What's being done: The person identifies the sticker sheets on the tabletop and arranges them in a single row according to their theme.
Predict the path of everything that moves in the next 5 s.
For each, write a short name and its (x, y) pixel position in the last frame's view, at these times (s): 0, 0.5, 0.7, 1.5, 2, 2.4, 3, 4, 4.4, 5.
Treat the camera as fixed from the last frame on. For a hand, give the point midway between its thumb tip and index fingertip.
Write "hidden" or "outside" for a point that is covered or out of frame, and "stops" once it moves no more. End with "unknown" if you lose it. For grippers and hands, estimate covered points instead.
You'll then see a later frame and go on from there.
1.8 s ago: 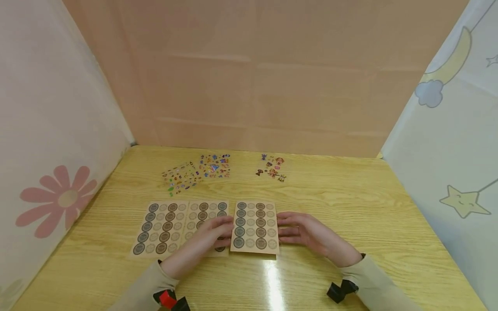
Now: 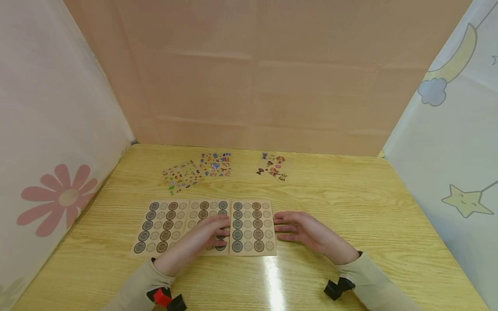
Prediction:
left hand: (231, 222) (231, 222) (231, 222) (232, 222) (234, 221) (238, 214) (252, 181) (258, 153) stops
right hand: (283, 220) (284, 220) (284, 221) (284, 221) (285, 220) (289, 214) (297, 196) (304, 168) stops

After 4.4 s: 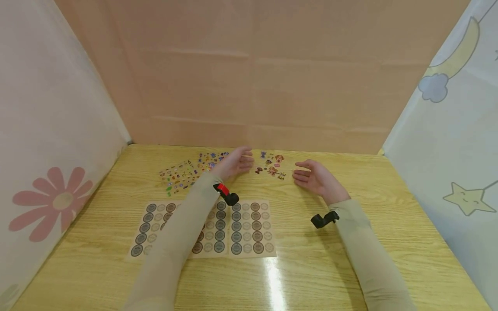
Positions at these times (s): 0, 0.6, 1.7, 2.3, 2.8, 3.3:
clear cartoon character sticker sheet: (271, 165) (271, 165) (270, 165) (274, 166) (280, 167) (286, 170)
left hand: (255, 151) (258, 152) (259, 156) (259, 159) (264, 168) (272, 172)
right hand: (304, 164) (302, 163) (294, 168) (293, 170) (299, 166) (307, 170)

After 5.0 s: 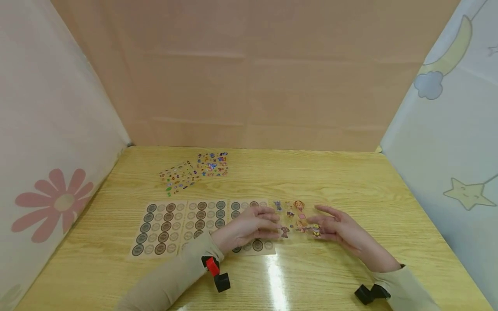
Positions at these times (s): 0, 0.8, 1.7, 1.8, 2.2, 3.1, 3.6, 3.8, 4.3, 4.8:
clear cartoon character sticker sheet: (296, 219) (297, 226) (297, 231) stops
left hand: (280, 221) (281, 228) (280, 229) (281, 229) (280, 229) (280, 228) (278, 227) (278, 226) (265, 219) (230, 203)
right hand: (323, 216) (330, 217) (332, 219) (332, 220) (332, 219) (333, 218) (333, 218) (333, 217) (314, 195) (287, 174)

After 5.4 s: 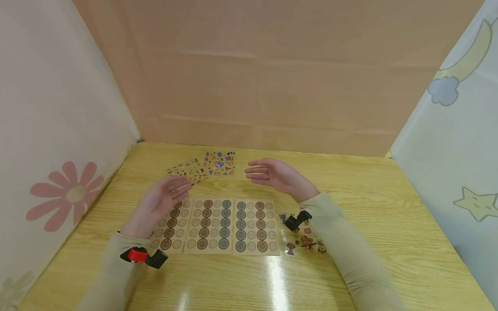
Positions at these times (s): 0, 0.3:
left hand: (181, 177) (166, 172)
right hand: (257, 163) (243, 160)

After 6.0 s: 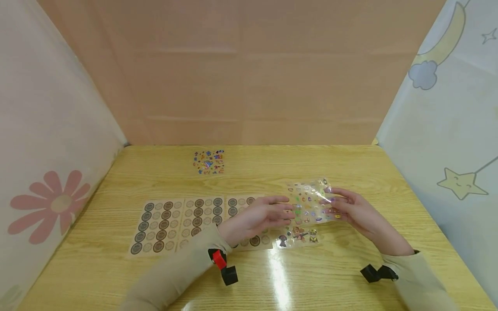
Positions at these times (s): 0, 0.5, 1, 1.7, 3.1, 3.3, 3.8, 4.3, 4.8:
clear sheet of small colorful food stickers: (313, 203) (328, 216) (324, 216) (334, 217) (338, 221) stops
left hand: (292, 207) (307, 223) (306, 227) (319, 224) (322, 225) stops
right hand: (334, 198) (349, 211) (345, 214) (356, 207) (368, 213) (368, 213) (369, 215) stops

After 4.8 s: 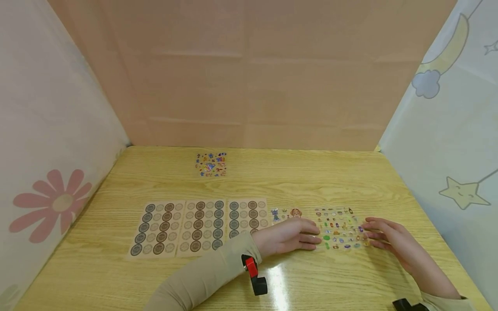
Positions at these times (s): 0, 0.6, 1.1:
left hand: (324, 233) (318, 220) (280, 197)
right hand: (375, 223) (357, 204) (314, 181)

